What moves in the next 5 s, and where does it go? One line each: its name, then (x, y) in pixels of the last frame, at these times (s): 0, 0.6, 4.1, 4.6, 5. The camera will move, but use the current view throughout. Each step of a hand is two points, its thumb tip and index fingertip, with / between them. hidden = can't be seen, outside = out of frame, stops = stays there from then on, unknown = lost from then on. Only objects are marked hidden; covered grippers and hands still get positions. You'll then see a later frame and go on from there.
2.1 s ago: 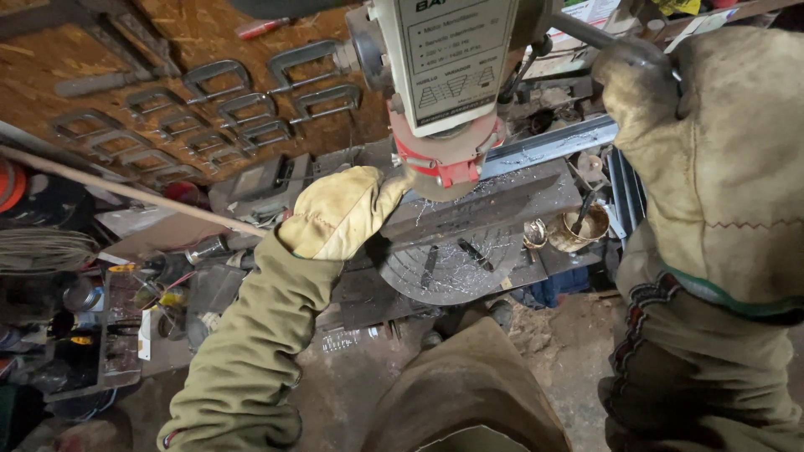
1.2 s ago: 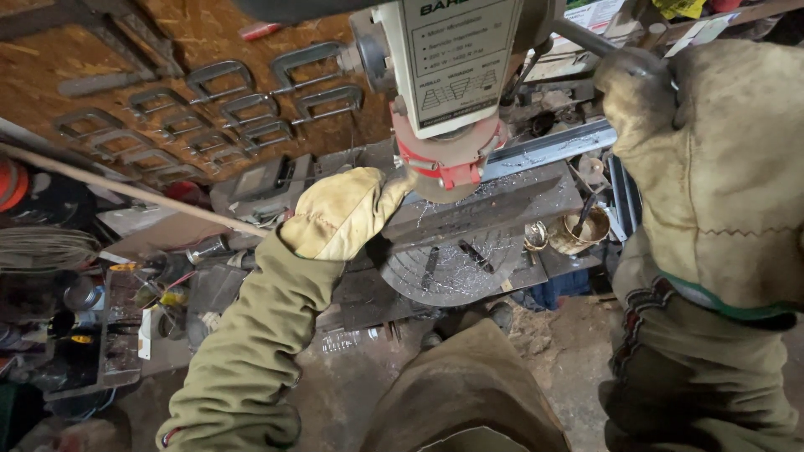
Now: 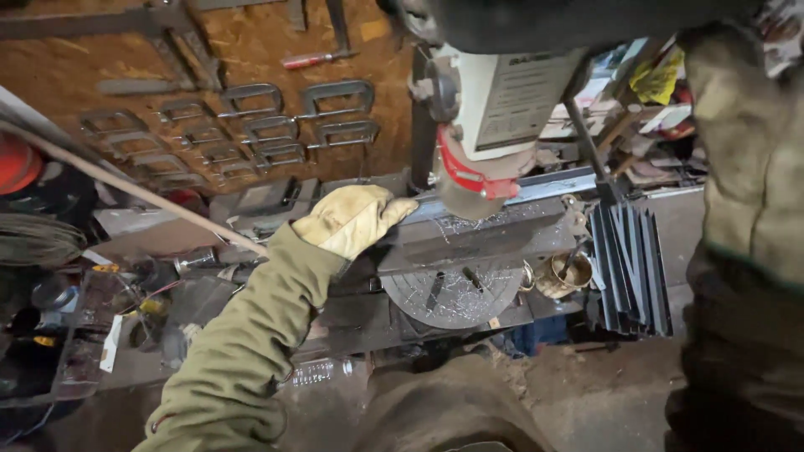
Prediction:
steel angle bar: (521, 190) (247, 269) (665, 300) (668, 249) (681, 250)
left hand: (406, 210)/(377, 217) (147, 314)/(167, 285) unknown
right hand: (520, 189)/(553, 176) (393, 194)/(411, 84) (661, 366)/(669, 370) (643, 289)/(664, 274) (624, 317)/(616, 320)

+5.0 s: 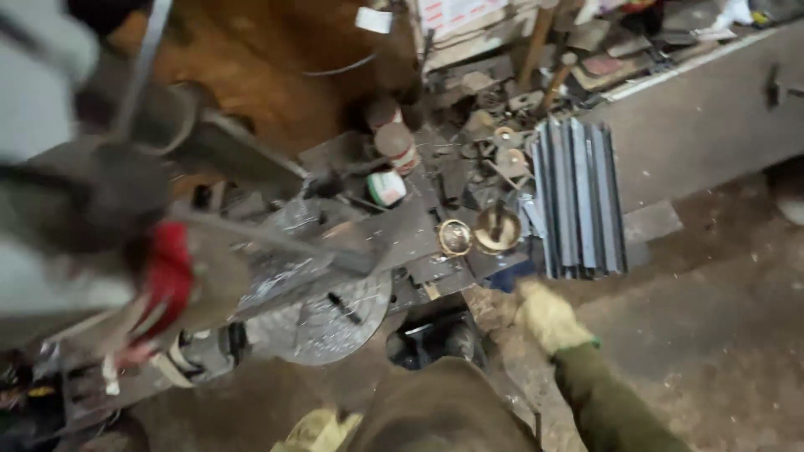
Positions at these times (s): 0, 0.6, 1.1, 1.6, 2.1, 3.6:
yellow leather work glove: hidden (355, 387) (279, 410) (233, 326) (220, 328) (220, 328)
yellow leather work glove: hidden hidden hidden hidden outside (223, 316)
left hand: (360, 433)/(354, 436) (307, 356)/(299, 355) (229, 413)/(255, 421) (216, 357)/(231, 353) (297, 422)/(291, 397) (267, 329)/(267, 332)
right hand: (513, 283)/(512, 281) (307, 431)/(287, 419) (313, 432)/(304, 415) (312, 404)/(315, 395) (274, 391)/(277, 386) (305, 368)/(308, 350)

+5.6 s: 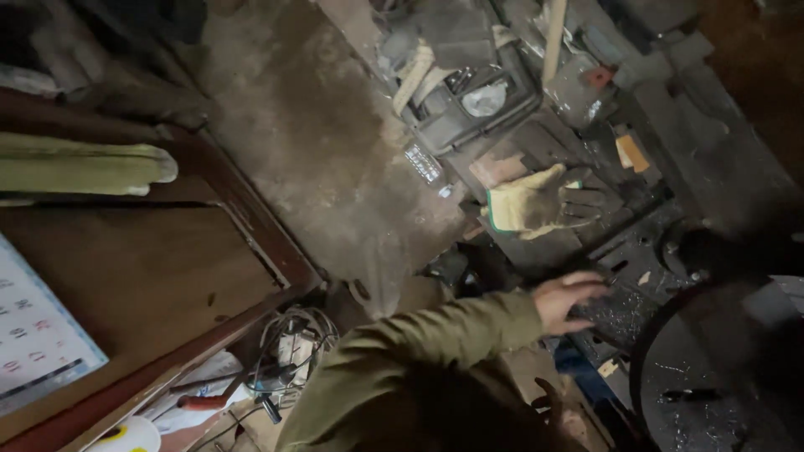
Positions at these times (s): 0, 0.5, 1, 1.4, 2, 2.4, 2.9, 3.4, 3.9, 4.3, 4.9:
metal chuck key: hidden (540, 337) (543, 356) (541, 358) (536, 368) (583, 361) (667, 356) hidden hidden hidden hidden
left hand: (590, 327)/(610, 292) (535, 348)/(538, 335) (537, 367)/(542, 355) (536, 370)/(540, 358) (536, 374)/(542, 365) (587, 370)/(590, 368) (692, 383)/(701, 367) outside outside outside outside

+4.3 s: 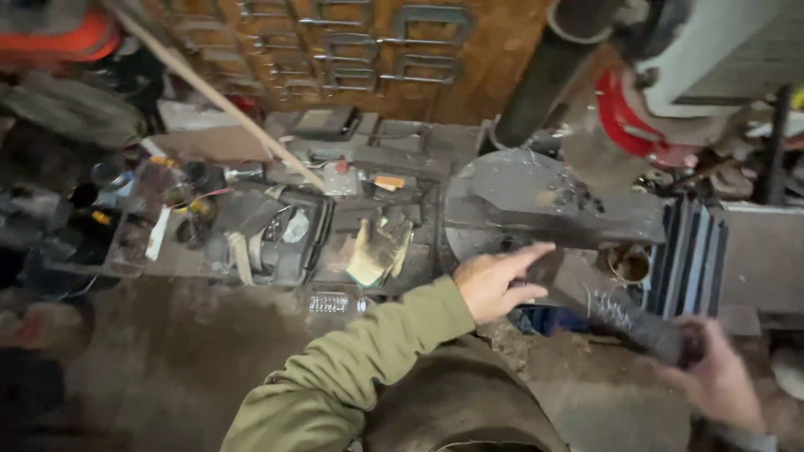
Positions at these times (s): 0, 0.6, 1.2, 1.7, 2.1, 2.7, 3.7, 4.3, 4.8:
dark wooden block: (616, 311) outside (643, 377) (624, 392) (663, 345) (612, 177) (574, 133) stops
long dark flat board: (553, 216) (553, 216) (553, 216) (553, 216) (553, 216) (553, 216) (584, 199) (564, 184) (569, 178)
left hand: (540, 291)/(547, 239) (597, 408)/(616, 374) (560, 376)/(552, 348) (566, 370)/(546, 349) (590, 364)/(576, 304) (536, 196)/(523, 147) (486, 224)/(467, 192) (482, 207)/(465, 181) (476, 201)/(454, 186)
right hand: (647, 358)/(680, 322) outside (661, 387)/(657, 407) (655, 411)/(658, 421) (697, 384)/(685, 338) (644, 205)/(675, 161) (646, 225)/(672, 216) (627, 210)/(662, 191) (638, 209)/(667, 200)

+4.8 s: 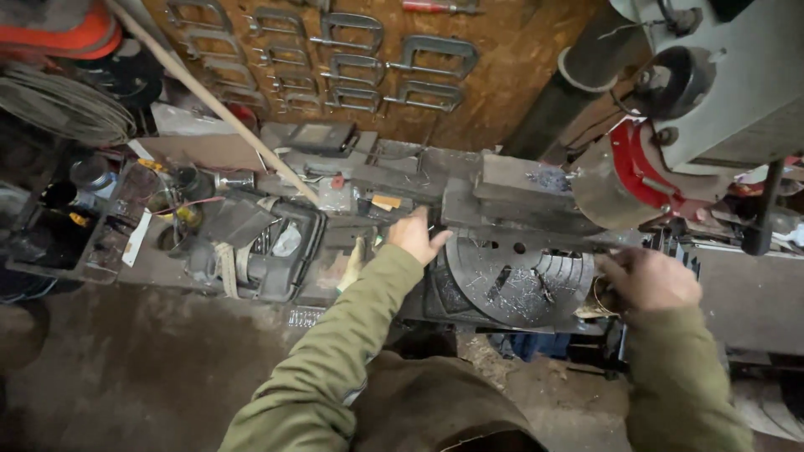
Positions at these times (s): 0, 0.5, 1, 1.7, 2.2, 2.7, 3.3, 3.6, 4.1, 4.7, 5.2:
metal chuck key: hidden (430, 254) (497, 221) (588, 180) (579, 171) (568, 185) (567, 191) (547, 191) (561, 201) (551, 208) (437, 331)
long dark flat board: (534, 220) (591, 241) stops
clear chuck guard with red rim: (622, 186) (639, 214) (787, 210) stops
left hand: (446, 231)/(426, 214) (445, 254)/(438, 261) (508, 235)/(503, 230) (593, 186)/(593, 170) (586, 181)/(578, 163) (555, 173)/(554, 199) (548, 162)/(543, 214) (548, 169)/(538, 217) (566, 199)/(551, 200) (569, 207)/(552, 210) (496, 285)/(486, 295)
right hand: (598, 254)/(626, 247) (640, 261)/(691, 256) unknown

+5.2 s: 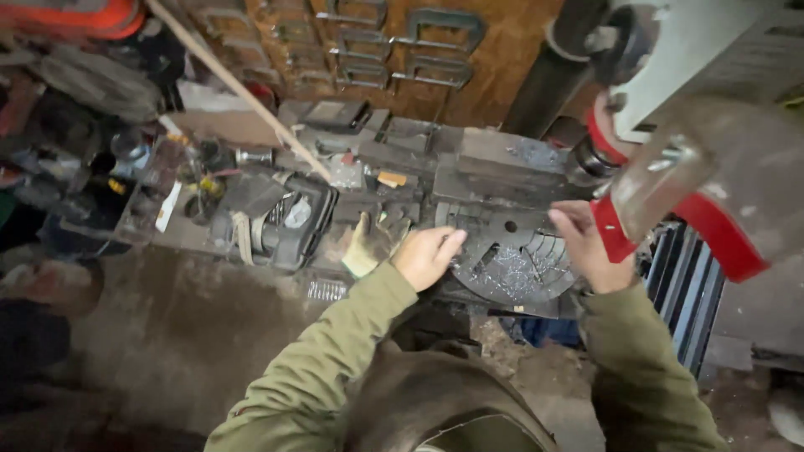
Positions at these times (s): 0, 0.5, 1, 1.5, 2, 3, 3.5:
metal chuck key: (411, 284) (369, 348) hidden hidden hidden hidden hidden
small drill bit: hidden hidden hidden hidden hidden (175, 261) (227, 190)
small clear plastic bag: (298, 212) (298, 212) (298, 212) (298, 212) (298, 212) (140, 150) (185, 145)
left hand: (459, 234)/(453, 246) (375, 329)/(369, 343) (389, 343)/(379, 350) (324, 361)/(320, 368) (228, 335)/(229, 347) (161, 267)/(167, 267) (229, 209)/(231, 203)
right hand: (553, 217)/(558, 207) (507, 341)/(518, 326) (457, 288)/(462, 275) (419, 263)/(416, 251) (324, 271)/(318, 268) (239, 194)/(265, 166) (276, 186)/(288, 180)

